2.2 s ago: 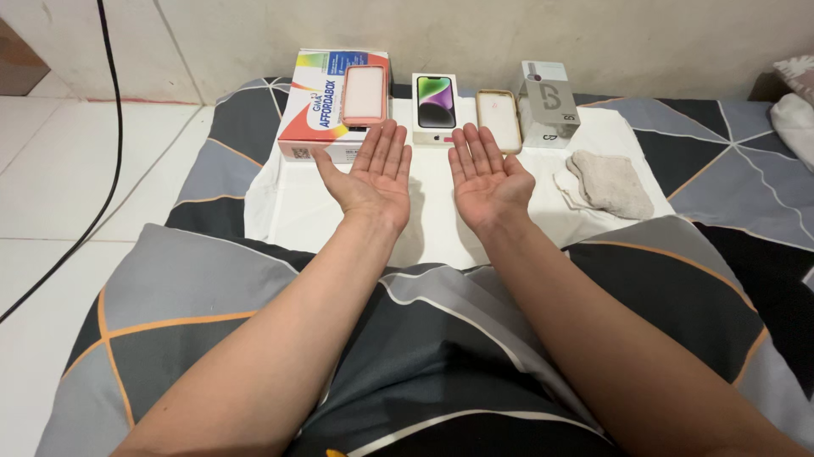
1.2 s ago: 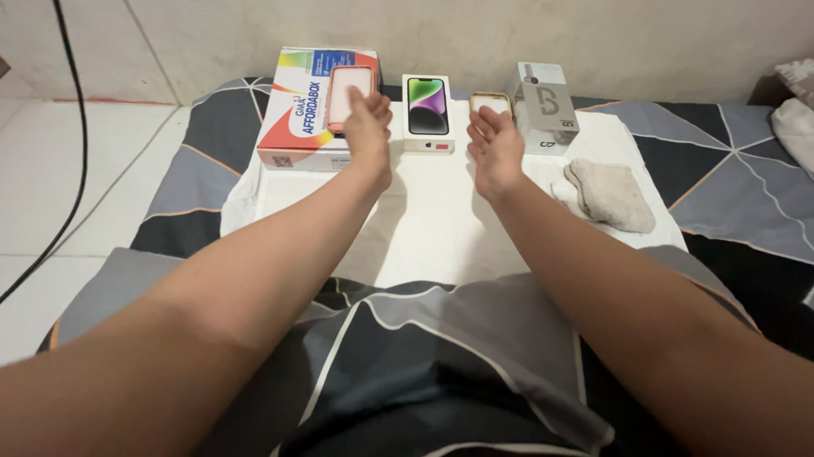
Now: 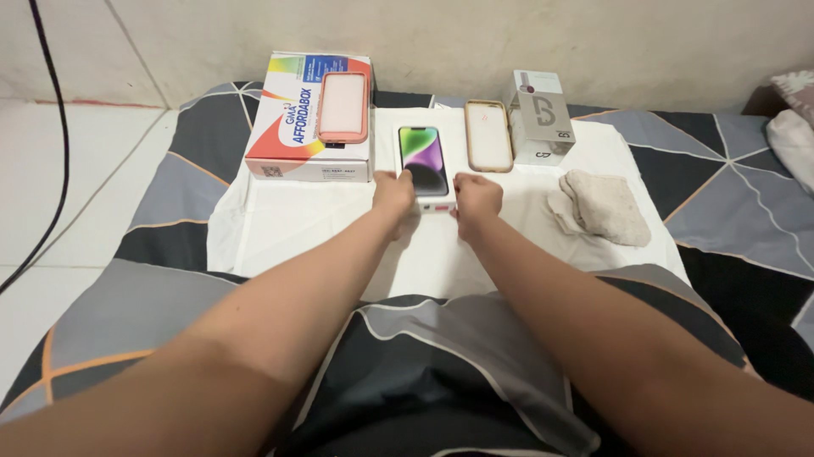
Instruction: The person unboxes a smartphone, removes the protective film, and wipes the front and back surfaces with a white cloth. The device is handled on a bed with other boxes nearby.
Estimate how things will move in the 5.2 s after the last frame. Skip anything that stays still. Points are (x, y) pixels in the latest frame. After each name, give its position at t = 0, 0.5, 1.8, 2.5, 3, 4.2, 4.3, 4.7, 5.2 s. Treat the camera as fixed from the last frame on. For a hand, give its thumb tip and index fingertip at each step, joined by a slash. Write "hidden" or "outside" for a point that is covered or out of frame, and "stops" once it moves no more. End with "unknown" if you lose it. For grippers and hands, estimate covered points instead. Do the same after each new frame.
white iPhone box lid: (424, 164) (420, 191) (402, 131) (388, 124) stops
white iPhone box base tray: (430, 209) (423, 241) (412, 157) (398, 153) (394, 153) (404, 142) (404, 140) (397, 145) (405, 144)
left hand: (407, 173)/(392, 177) (412, 187)/(400, 216) (366, 118)/(399, 123) (357, 131)/(385, 121) (345, 139)/(380, 120) (349, 130)/(383, 109) (348, 130)/(381, 113) (345, 131)/(377, 116) (355, 127)/(389, 115)
right hand: (456, 178)/(451, 179) (455, 210)/(451, 204) (466, 146)/(471, 136) (408, 137)/(417, 137) (411, 138)/(419, 131) (428, 141)/(429, 130) (447, 138)/(448, 118) (413, 152)/(414, 144) (431, 173)/(428, 159)

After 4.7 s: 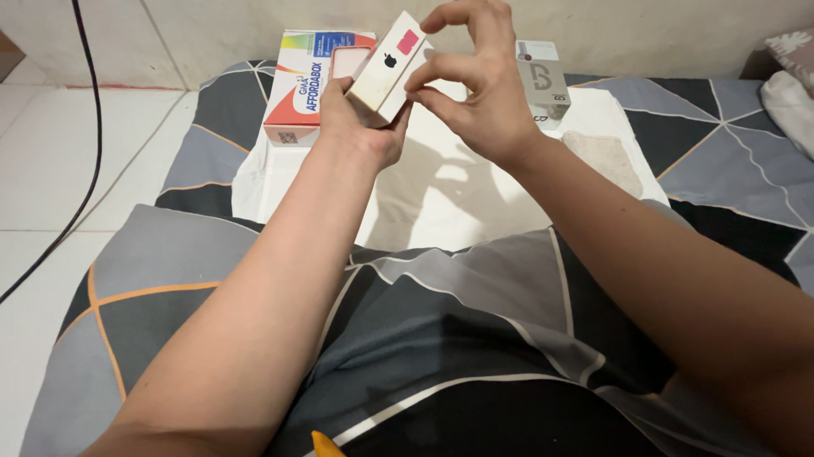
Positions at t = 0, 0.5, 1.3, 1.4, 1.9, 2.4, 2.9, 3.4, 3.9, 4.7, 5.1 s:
white iPhone box lid: (387, 63) (389, 68) (374, 69) (374, 71) (389, 75) (412, 113) (428, 93) (423, 46) (423, 51) (422, 40) (424, 42)
white iPhone box base tray: (399, 91) (407, 90) (383, 144) (383, 144) (390, 155) (424, 165) (429, 144) (412, 89) (426, 126) (435, 64) (429, 72)
left hand: (346, 84)/(378, 69) (356, 80)/(390, 67) (346, 67)/(369, 80) (348, 68)/(371, 81) (364, 73)/(382, 84) (380, 93)/(386, 114) (330, 32)/(387, 98) (387, 59)/(416, 61) (415, 55)/(419, 70) (381, 45)/(417, 72) (379, 51)/(404, 77)
right hand: (415, 98)/(416, 88) (434, 120)/(431, 104) (483, 202)/(481, 198) (479, 201)/(479, 197) (480, 199)/(494, 162) (469, 41)/(443, 77) (484, 66)/(463, 78) (494, 55)/(475, 57) (474, 61)/(484, 64) (465, 64)/(464, 48) (447, 58)/(454, 55)

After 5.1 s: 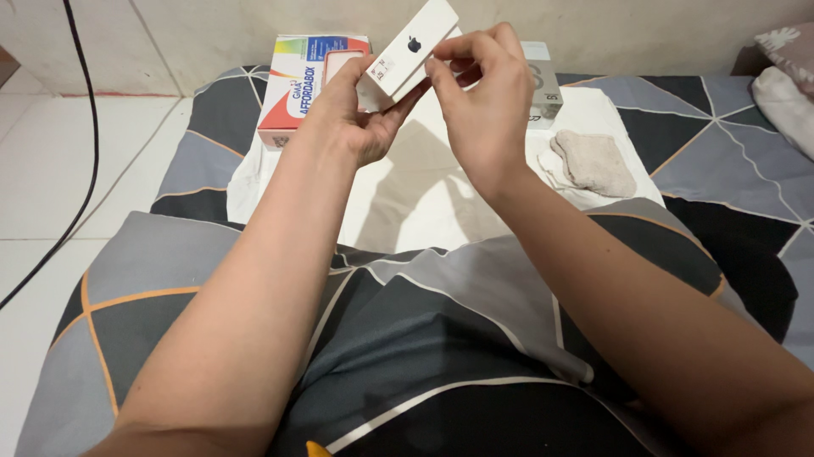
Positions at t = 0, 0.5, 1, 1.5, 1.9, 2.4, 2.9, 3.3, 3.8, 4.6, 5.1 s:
white iPhone box lid: (411, 47) (405, 71) (407, 75) (397, 79) (403, 74) (394, 77) (401, 57) (370, 41) (354, 100) (364, 107) (372, 96)
white iPhone box base tray: (417, 76) (415, 92) (417, 96) (405, 109) (404, 106) (402, 108) (407, 82) (385, 61) (386, 137) (395, 143) (404, 143)
left hand: (367, 57)/(392, 82) (371, 59)/(394, 85) (373, 65)/(393, 88) (372, 61)/(393, 81) (370, 65)/(393, 84) (369, 61)/(389, 79) (357, 63)/(385, 84) (325, 45)/(350, 64) (347, 97)/(362, 107) (358, 106)/(367, 120) (368, 101)/(373, 116)
right hand: (433, 62)/(439, 58) (435, 48)/(432, 34) (443, 55)/(445, 46) (446, 65)/(446, 61) (440, 80)/(441, 63) (439, 72)/(443, 67) (448, 81)/(448, 79) (460, 110)/(463, 108) (489, 177)/(486, 177) (483, 194)/(479, 195) (488, 202)/(481, 182)

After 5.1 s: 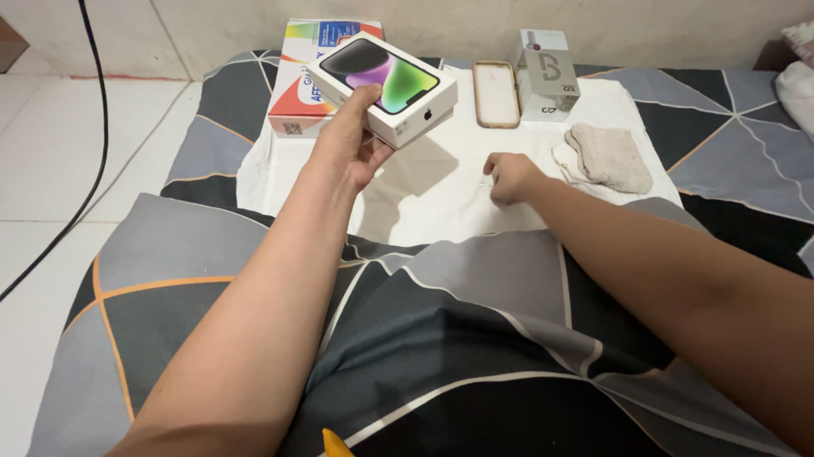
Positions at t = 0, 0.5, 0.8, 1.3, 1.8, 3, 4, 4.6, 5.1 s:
white iPhone box lid: (382, 83) (381, 80) (416, 82) (436, 103) (418, 125) (405, 141) (420, 144) (433, 139) (462, 132)
white iPhone box base tray: (413, 132) (382, 123) (413, 127) (445, 158) (407, 209) stops
left hand: (377, 88)/(381, 104) (398, 93)/(394, 100) (392, 73)/(403, 96) (321, 34)/(409, 85) (397, 97)/(410, 113) (395, 138)/(417, 145) (390, 147)/(416, 150) (383, 135)/(423, 147) (371, 126)/(412, 144)
right hand: (497, 195)/(491, 174) (442, 87)/(427, 97) (476, 78)/(459, 86) (490, 68)/(482, 81) (452, 77)/(451, 93) (409, 141)/(442, 99) (393, 184)/(433, 127) (421, 136)/(434, 117) (489, 123)/(448, 118)

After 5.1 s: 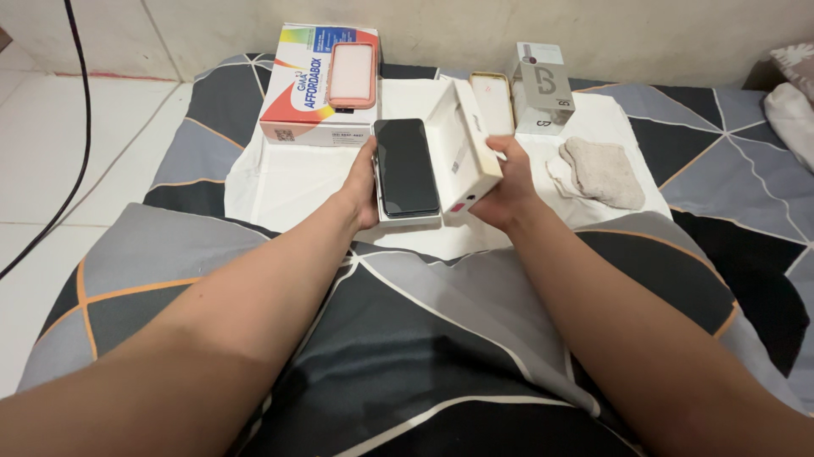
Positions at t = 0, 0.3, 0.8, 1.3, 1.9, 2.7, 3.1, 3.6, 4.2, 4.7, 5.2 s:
white iPhone box lid: (463, 147) (465, 157) (463, 174) (463, 187) stops
white iPhone box base tray: (408, 218) (407, 222) (412, 226) (410, 236) (409, 225) (410, 216) stops
smartphone with blue back: (406, 166) (405, 173) (413, 181) (411, 190) (409, 184) (407, 183) (410, 183) (418, 150) (423, 146) (427, 144) (393, 128)
left hand: (372, 137)/(412, 157) (374, 137)/(412, 160) (377, 151)/(374, 176) (381, 156)/(374, 187) (365, 159)/(382, 179) (390, 186)/(370, 163) (385, 189)/(365, 157) (392, 155)/(374, 126) (406, 141)/(405, 118) (402, 132)/(397, 138) (351, 116)/(413, 113)
right hand: (490, 140)/(450, 133) (489, 160)/(448, 156) (489, 162)/(457, 166) (491, 161)/(466, 172) (476, 181)/(486, 190) (434, 185)/(436, 163) (434, 189)/(440, 167) (438, 153)/(452, 130) (439, 142)/(435, 138) (437, 138)/(440, 120) (399, 169)/(393, 140)

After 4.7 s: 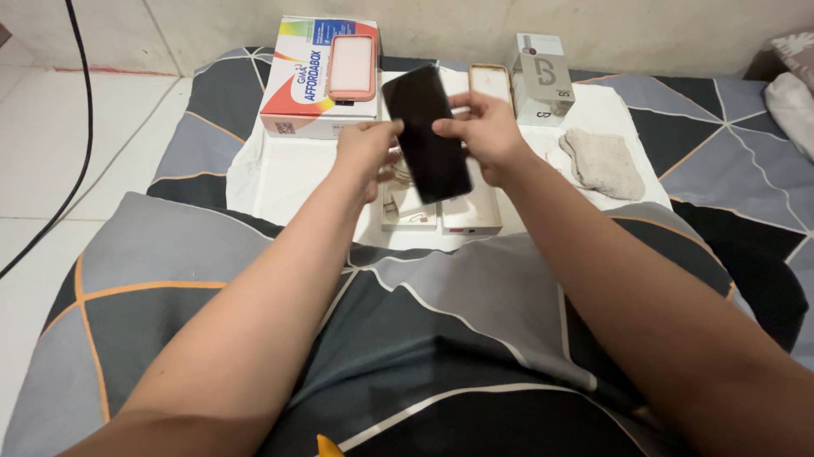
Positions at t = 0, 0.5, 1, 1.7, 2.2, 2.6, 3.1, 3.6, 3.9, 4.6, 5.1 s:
smartphone with blue back: (427, 135) (393, 117) (397, 102) (424, 141) (428, 143) (427, 148) (429, 150) (420, 167) (419, 164) (422, 166) (425, 155)
small white wiping cloth: (558, 164) (558, 164) (558, 164) (558, 164) (558, 164) (558, 135) (474, 59) (395, 88) (386, 86) (383, 94) (412, 88)
left hand: (402, 122)/(396, 128) (349, 106)/(413, 102) (359, 98)/(407, 112) (398, 143)/(402, 127) stops
right hand: (438, 128)/(440, 110) (400, 159)/(393, 130) (415, 143)/(408, 115) (505, 134)/(503, 134) (559, 169)/(574, 161) (567, 157)/(580, 153) (494, 88)/(485, 77) (437, 125)/(414, 110) (439, 132)/(407, 104) (428, 135)/(399, 106) (462, 136)/(424, 104)

